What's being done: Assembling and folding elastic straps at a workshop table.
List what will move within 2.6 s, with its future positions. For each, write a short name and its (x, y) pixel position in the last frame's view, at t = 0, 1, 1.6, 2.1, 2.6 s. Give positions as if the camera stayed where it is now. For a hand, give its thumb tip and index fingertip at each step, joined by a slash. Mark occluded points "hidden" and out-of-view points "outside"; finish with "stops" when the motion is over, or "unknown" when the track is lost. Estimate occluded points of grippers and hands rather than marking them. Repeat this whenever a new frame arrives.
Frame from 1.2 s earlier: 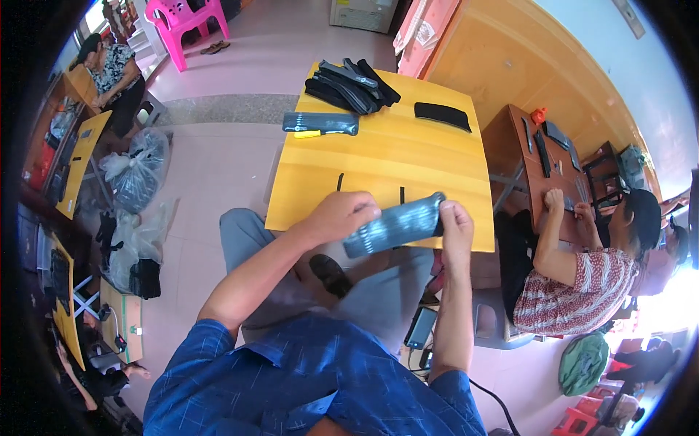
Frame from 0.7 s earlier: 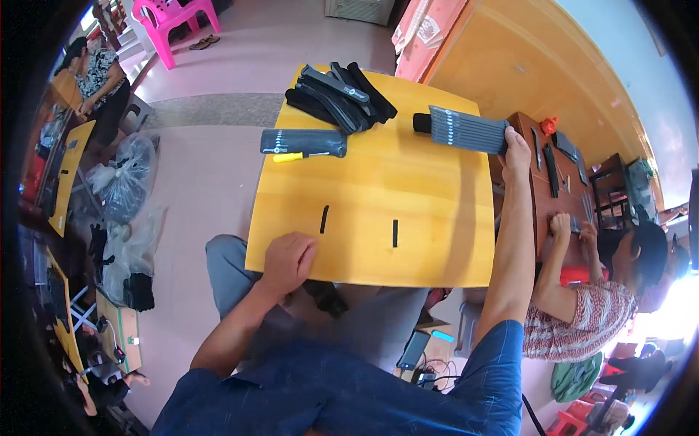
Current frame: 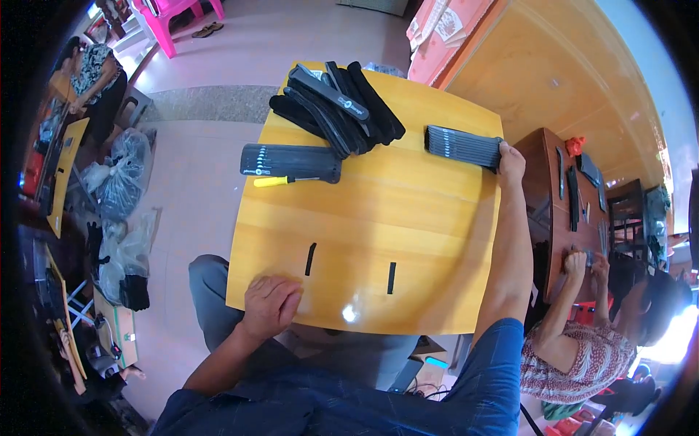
gray ribbed strap piece: (464, 147) (458, 145) (460, 151) (458, 173) (472, 186)
right hand: (501, 141)/(496, 148) (468, 129)/(491, 120) (427, 125)/(456, 119) (428, 148)/(456, 138) (456, 174)/(480, 168)

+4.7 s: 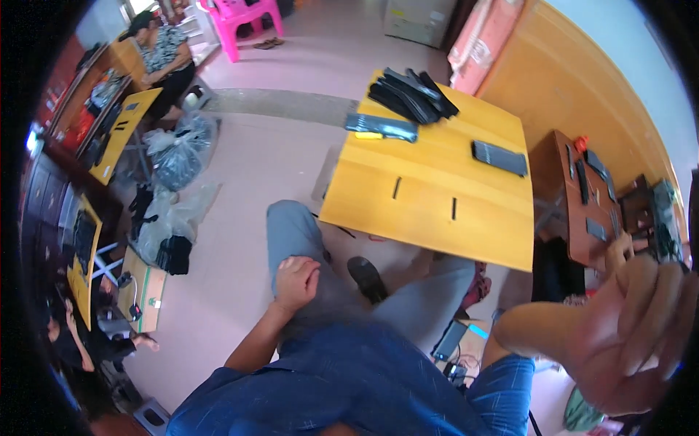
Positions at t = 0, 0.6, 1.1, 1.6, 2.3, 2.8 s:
gray ribbed strap piece: (500, 158) (500, 158) (500, 153) (499, 162) (511, 215) (510, 216)
left hand: (316, 272)/(317, 266) (319, 272)/(320, 267) (318, 274)/(319, 269) (322, 271)/(323, 264) (321, 272)/(323, 266) (333, 267)/(336, 260)
right hand: (620, 355)/(632, 314) (513, 158)/(524, 141) (488, 172)/(494, 137) (484, 180)/(482, 152) (479, 213)/(497, 186) (478, 199)/(495, 184)

